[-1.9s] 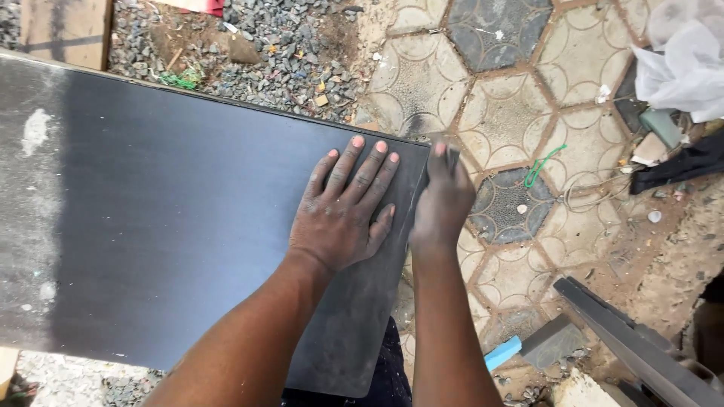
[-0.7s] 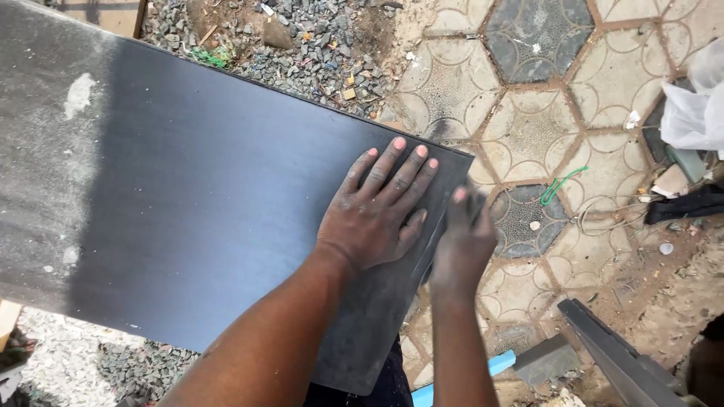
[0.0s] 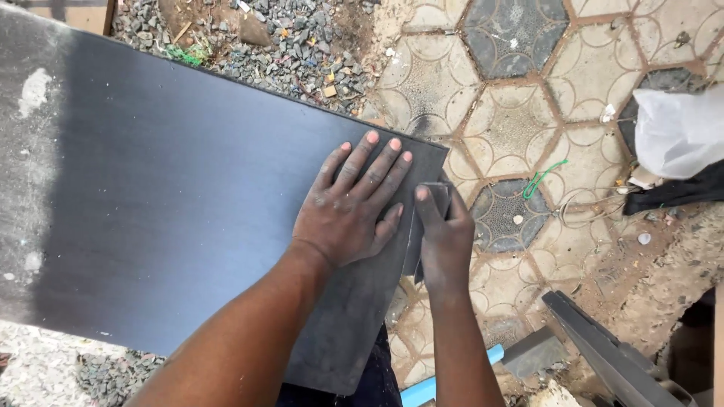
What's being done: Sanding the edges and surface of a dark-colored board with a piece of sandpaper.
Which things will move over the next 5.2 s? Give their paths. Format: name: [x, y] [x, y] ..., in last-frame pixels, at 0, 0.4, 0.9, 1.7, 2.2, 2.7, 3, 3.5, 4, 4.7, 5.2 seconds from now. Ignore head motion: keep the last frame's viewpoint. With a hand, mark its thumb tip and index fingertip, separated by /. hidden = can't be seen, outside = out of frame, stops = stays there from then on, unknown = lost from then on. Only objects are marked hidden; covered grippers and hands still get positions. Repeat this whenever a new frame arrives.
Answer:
folded dark sandpaper: [428, 215] [434, 192] [436, 190] [446, 202] [443, 192] [452, 128] [438, 188] [440, 204] [446, 207] [448, 171] [438, 196]
left hand: [400, 210]/[410, 157] [399, 210]/[411, 158] [400, 211]/[412, 159] [401, 210]/[413, 157] [402, 208]/[415, 156] [401, 210]/[414, 155] [399, 202]/[416, 157] [403, 203]/[416, 154] [405, 205]/[419, 157] [413, 208]/[415, 148] [415, 221]/[406, 146]
right hand: [417, 182]/[417, 183] [429, 171]/[423, 171] [429, 166]/[425, 165] [441, 180]/[431, 181] [428, 181]/[425, 188] [461, 108]/[465, 96] [435, 174]/[460, 153] [454, 170]/[431, 177] [436, 184]/[446, 187] [424, 166]/[445, 170] [427, 174]/[432, 175]

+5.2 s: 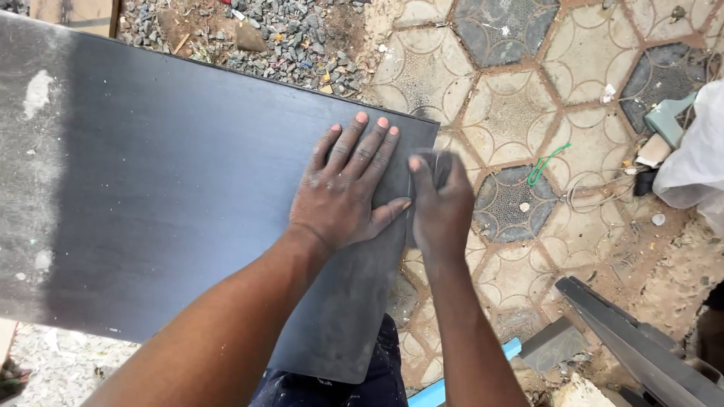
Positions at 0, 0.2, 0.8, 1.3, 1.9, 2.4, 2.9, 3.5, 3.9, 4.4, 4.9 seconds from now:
folded dark sandpaper: [427, 179] [432, 162] [432, 172] [430, 164] [441, 173] [435, 228] [433, 239] [417, 239] [420, 191] [425, 226] [434, 185]
large dark board: [209, 200] [209, 200] [209, 200] [209, 200] [209, 200] [209, 200] [200, 236] [208, 208] [205, 202] [198, 202] [191, 205]
left hand: [407, 206]/[392, 133] [411, 206]/[393, 132] [408, 201]/[396, 135] [409, 202]/[395, 135] [401, 194]/[400, 138] [398, 193]/[418, 153] [446, 155]/[418, 108] [420, 133]/[409, 103] [417, 128]/[404, 101] [423, 132]/[402, 109] [419, 135]/[399, 112]
right hand: [413, 157]/[420, 160] [429, 137]/[431, 137] [413, 155]/[422, 164] [428, 139]/[428, 146] [430, 156]/[430, 158] [452, 209]/[453, 204] [424, 236]/[422, 219] [403, 242]/[428, 211] [407, 206]/[439, 167] [432, 199]/[425, 199] [428, 156]/[437, 161]

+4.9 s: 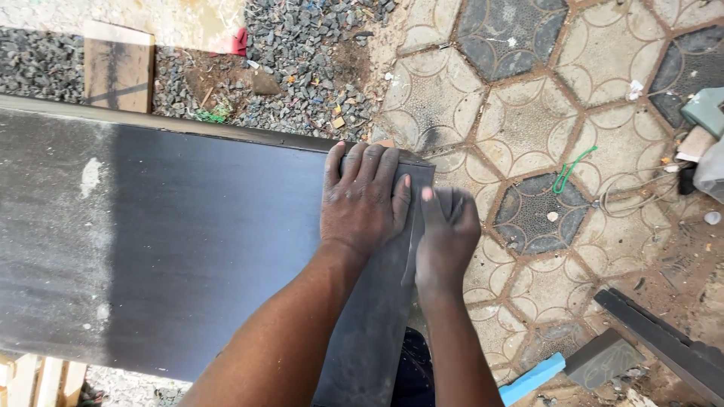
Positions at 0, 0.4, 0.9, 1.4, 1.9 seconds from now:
folded dark sandpaper: [430, 220] [436, 222] [431, 235] [432, 227] [421, 242]
right hand: [422, 194]/[431, 197] [427, 194]/[436, 208] [422, 214]/[431, 228] [423, 197]/[432, 201] [425, 228]/[425, 220]

